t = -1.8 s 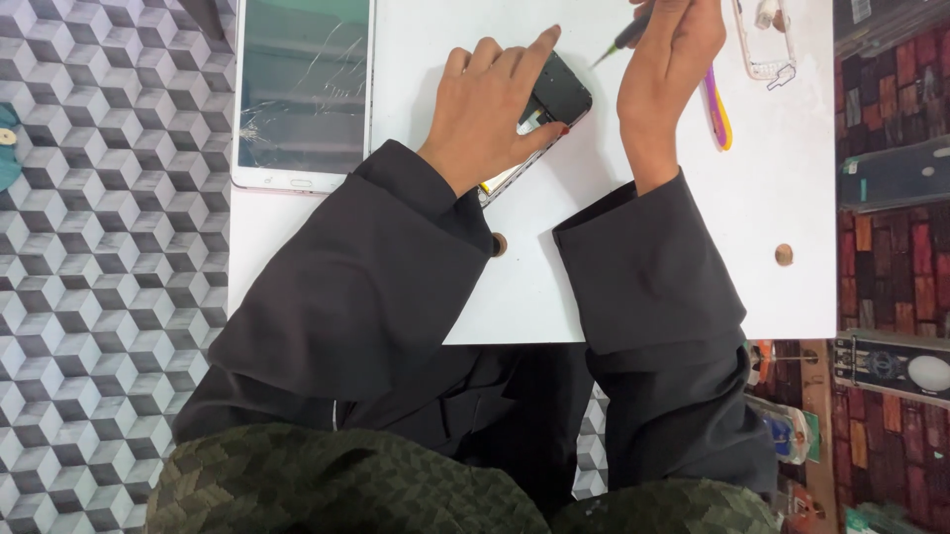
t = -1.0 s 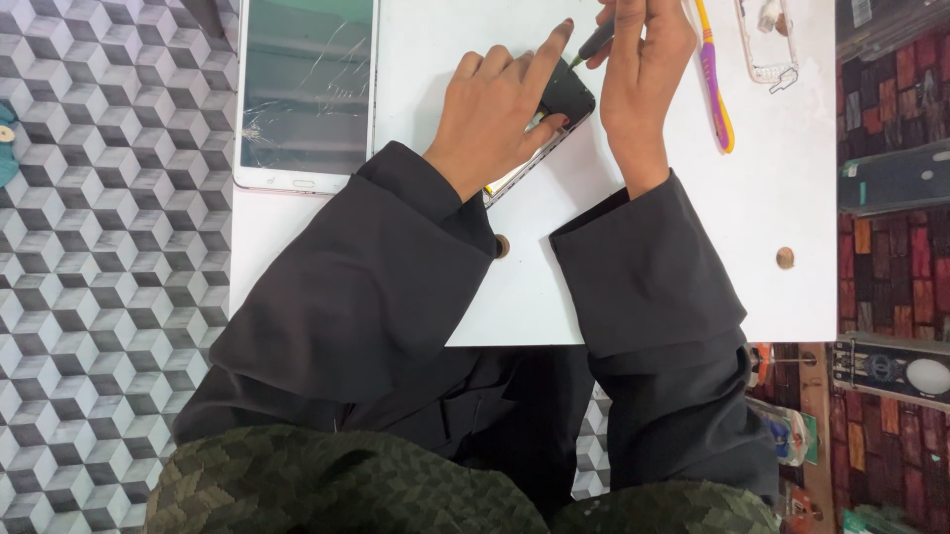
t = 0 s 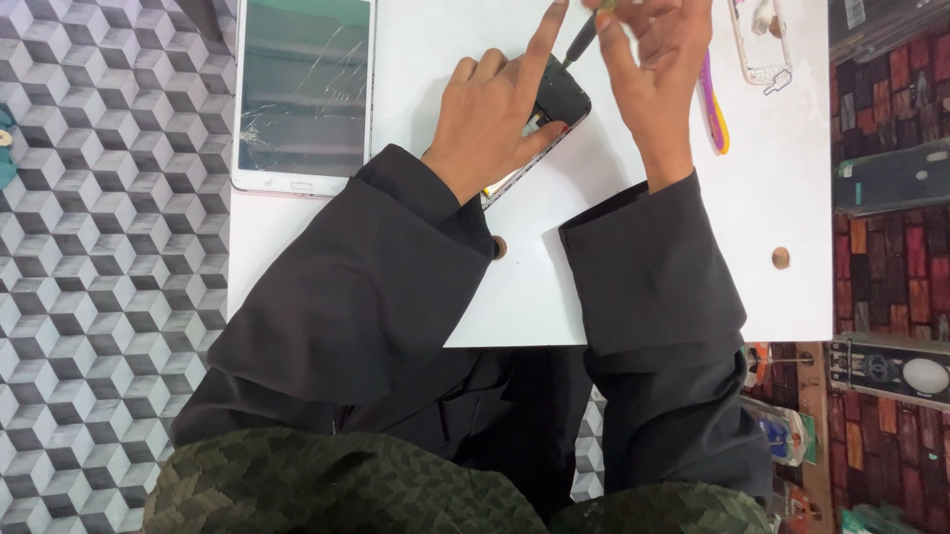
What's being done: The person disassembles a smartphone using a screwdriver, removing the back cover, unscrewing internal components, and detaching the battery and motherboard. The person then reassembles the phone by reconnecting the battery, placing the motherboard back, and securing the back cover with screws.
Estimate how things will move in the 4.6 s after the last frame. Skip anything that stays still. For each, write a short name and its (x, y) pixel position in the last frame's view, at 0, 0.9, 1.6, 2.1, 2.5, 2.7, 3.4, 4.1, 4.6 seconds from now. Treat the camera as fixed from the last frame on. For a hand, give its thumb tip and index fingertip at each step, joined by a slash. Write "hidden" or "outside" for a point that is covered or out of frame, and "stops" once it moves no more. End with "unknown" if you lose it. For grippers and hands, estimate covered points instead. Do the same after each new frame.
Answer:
black and green screwdriver: (594, 25) (602, 22) (609, 19) (609, 19) (608, 16) (594, 17) (594, 18) (628, 68) (622, 67)
black plastic motherboard cover: (560, 93) (560, 93) (560, 93) (560, 93) (560, 93) (560, 93) (564, 95) (570, 77) (576, 74)
left hand: (559, 126)/(552, 9) (558, 125)/(545, 6) (555, 125)/(540, 3) (560, 132)/(536, 79) (564, 136)/(533, 83) (564, 133)/(537, 58) (564, 131)/(553, 40) (572, 121)/(555, 43) (573, 121)/(559, 49)
right hand: (596, 15)/outside (577, 31)/outside (598, 28)/outside (599, 25)/outside (588, 28)/outside (591, 35)/outside (598, 19)/outside (583, 68)/(591, 9) (585, 67)/(587, 12)

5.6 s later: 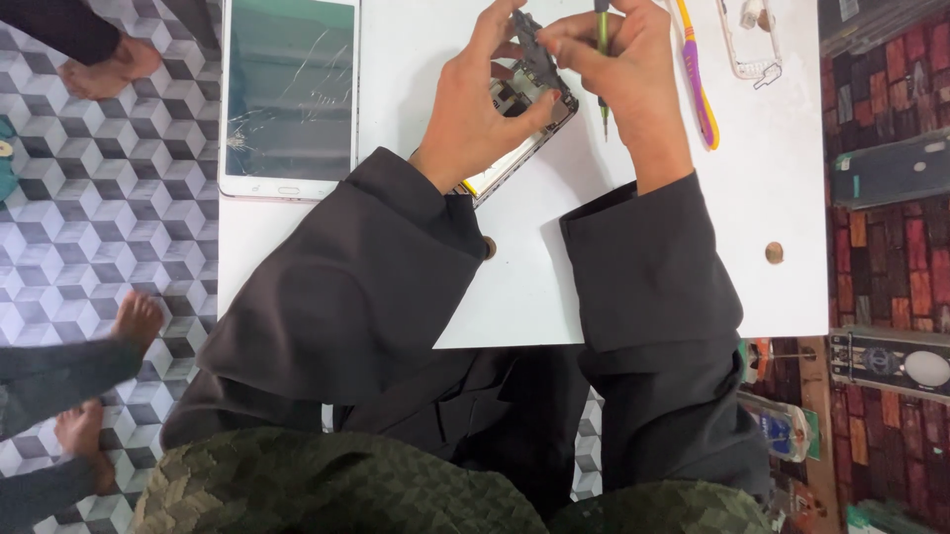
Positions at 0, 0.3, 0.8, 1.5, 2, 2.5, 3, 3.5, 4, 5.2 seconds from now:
black and green screwdriver: (603, 47) (577, 41) (576, 41) (645, 19) (621, 45) (568, 95) (560, 100) (563, 101) (587, 83) (564, 70)
black plastic motherboard cover: (536, 53) (518, 60) (515, 70) (600, 65) (590, 72) (596, 50) stops
left hand: (550, 98)/outside (523, 105)/outside (508, 69)/(513, 9) (462, 42)/(481, 12) (473, 52)/(486, 38) (475, 56)/(499, 45) (451, 38)/(480, 24) (515, 106)/(520, 93) (516, 116)/(509, 105) (499, 88)/(494, 78)
right hand: (558, 47)/outside (541, 55)/(549, 3) (537, 48)/(541, 20) (622, 23)/(610, 24) (597, 51)/(602, 41) (553, 114)/(549, 95) (551, 110)/(542, 88) (548, 117)/(549, 93) (565, 105)/(575, 86) (547, 78)/(547, 56)

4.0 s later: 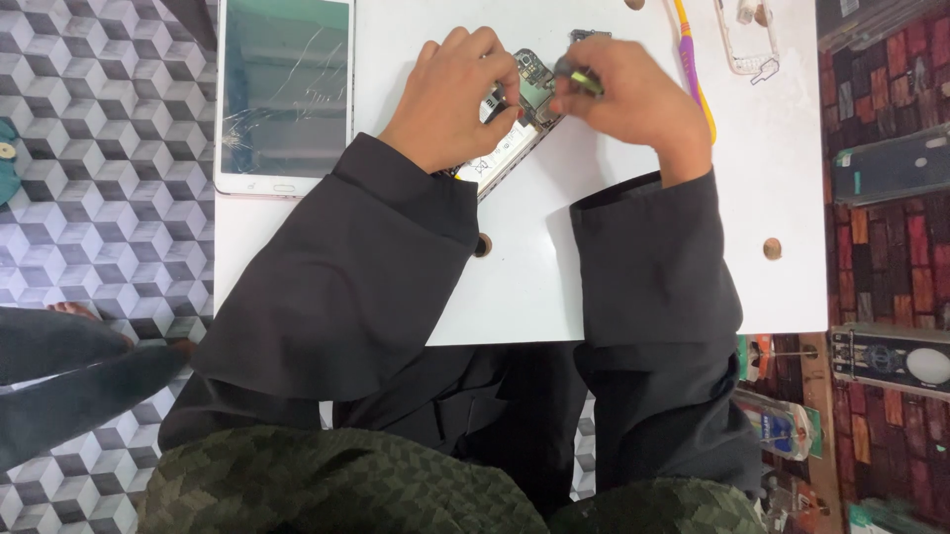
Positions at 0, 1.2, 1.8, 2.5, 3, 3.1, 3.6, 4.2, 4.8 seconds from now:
black and green screwdriver: (582, 80) (558, 67) (543, 54) (627, 35) (679, 24) (672, 33) (665, 29) (593, 79) (573, 69)
opened smartphone frame: (499, 131) (497, 127) (498, 128) (509, 127) (522, 126) (522, 123) (522, 123) (521, 125) (500, 138)
phone motherboard with metal shields: (534, 88) (532, 81) (542, 71) (623, 30) (645, 62) (642, 67) (638, 71) stops
white and yellow phone battery: (494, 148) (494, 148) (494, 148) (494, 148) (494, 148) (494, 148) (494, 148) (494, 148) (479, 122)
left hand: (511, 114)/(503, 103) (493, 86)/(488, 76) (495, 86)/(489, 79) (513, 177)/(525, 61) (533, 167)/(534, 90) (534, 161)/(529, 98) (539, 163)/(528, 86) (540, 150)/(523, 77) (511, 25)/(479, 11)
right hand: (560, 103)/(570, 83) (541, 75)/(542, 54) (550, 68)/(546, 46) (669, 4)/outside (680, 39)/(665, 18) (674, 45)/(657, 25) (664, 37)/(646, 31) (571, 91)/(596, 88) (531, 97)/(535, 81)

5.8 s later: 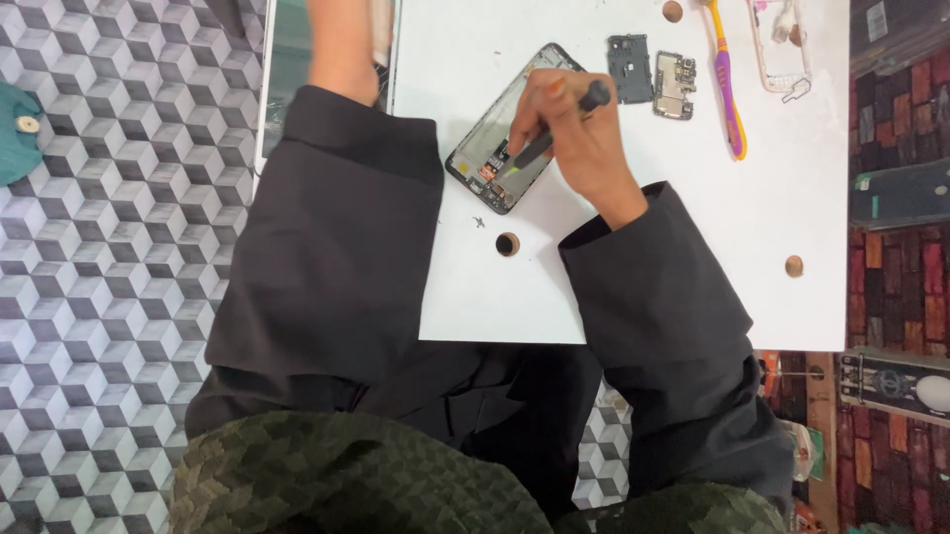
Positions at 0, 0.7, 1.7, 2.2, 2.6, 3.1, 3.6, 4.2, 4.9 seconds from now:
black and green screwdriver: (552, 131) (534, 135) (516, 175) (555, 78) (589, 59) (561, 112) (551, 126) (546, 135) (538, 152)
opened smartphone frame: (512, 128) (520, 133) (533, 121) (528, 142) (528, 142) (533, 134) stops
white and yellow phone battery: (514, 60) (452, 55) (461, 58) (477, 69) (454, 63) stops
small charging circuit board: (484, 188) (484, 188) (495, 193) (507, 107) (473, 126) stops
left hand: outside (441, 3)/(431, 9) (454, 17)/(442, 8) (481, 71)/(487, 36) (487, 90)/(498, 34) (477, 218)/(527, 130) (463, 218)/(519, 128) stops
right hand: (554, 77)/(529, 132) (541, 82)/(526, 146) (513, 225)/(512, 180) (522, 90)/(516, 82) (556, 61)/(573, 76) (528, 105)/(540, 134) (502, 125)/(524, 140) (494, 129)/(524, 143) (481, 157)/(514, 153)

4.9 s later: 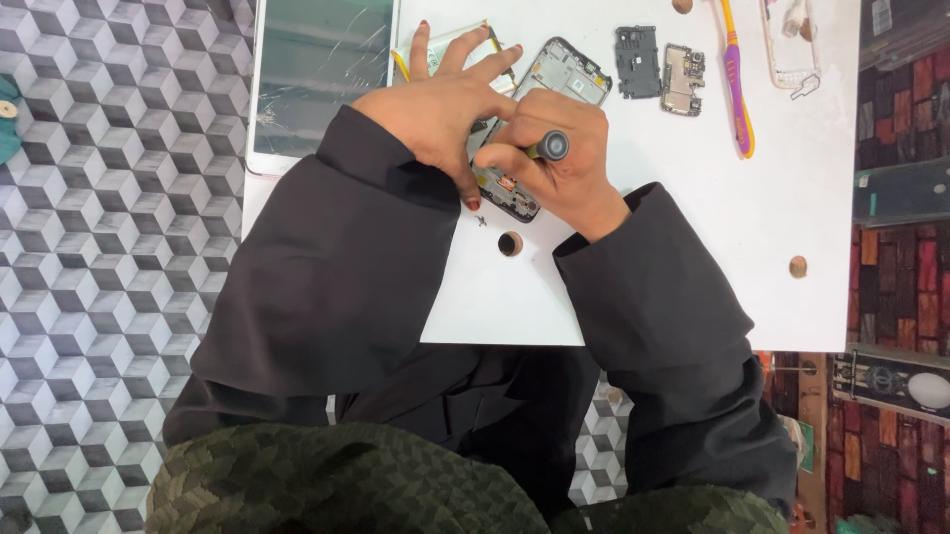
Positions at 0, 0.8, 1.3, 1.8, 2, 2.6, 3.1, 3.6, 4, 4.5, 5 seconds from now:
black and green screwdriver: (539, 150) (536, 144) (538, 144) (535, 144) (537, 143) (539, 140) (543, 134) (541, 132) stops
left hand: (463, 221)/(520, 130) (456, 208)/(505, 138) (455, 209)/(504, 139) (451, 204)/(504, 139) (451, 206)/(504, 139) (453, 204)/(500, 138) (453, 203)/(484, 135) (452, 204)/(484, 138) (450, 203)/(490, 139) (456, 205)/(488, 147) (460, 206)/(486, 146)
right hand: (480, 155)/(514, 151) (477, 145)/(506, 146) (478, 149)/(510, 146) (477, 144)/(523, 151) (479, 140)/(528, 150) (480, 132)/(506, 142) (490, 119)/(501, 134) stops

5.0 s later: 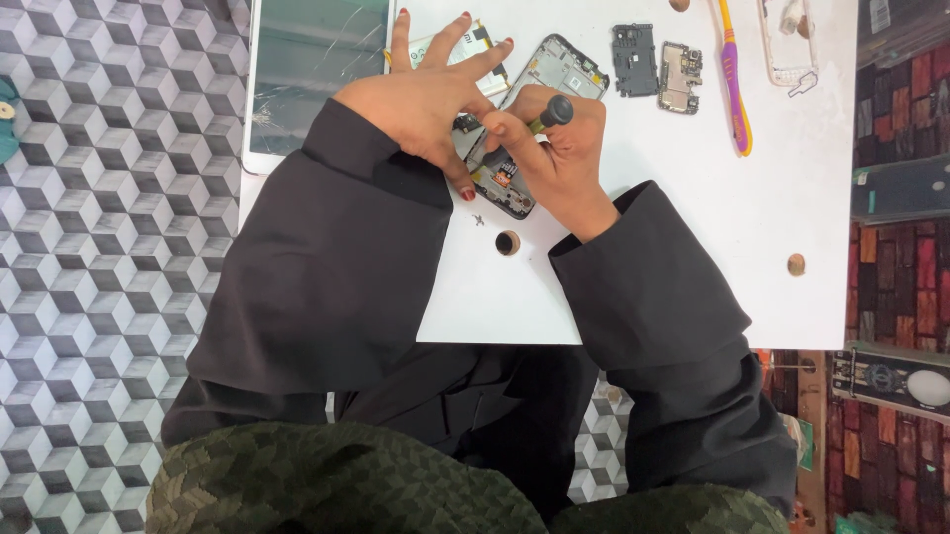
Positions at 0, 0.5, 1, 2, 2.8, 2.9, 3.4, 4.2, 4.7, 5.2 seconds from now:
right hand: (490, 114)/(498, 138) (496, 110)/(501, 131) (499, 108)/(513, 138) (492, 114)/(514, 146) (480, 124)/(518, 147) (480, 126)/(518, 148) (485, 121)/(518, 149) (488, 117)/(515, 143) (484, 120)/(514, 140) (481, 123)/(509, 137)

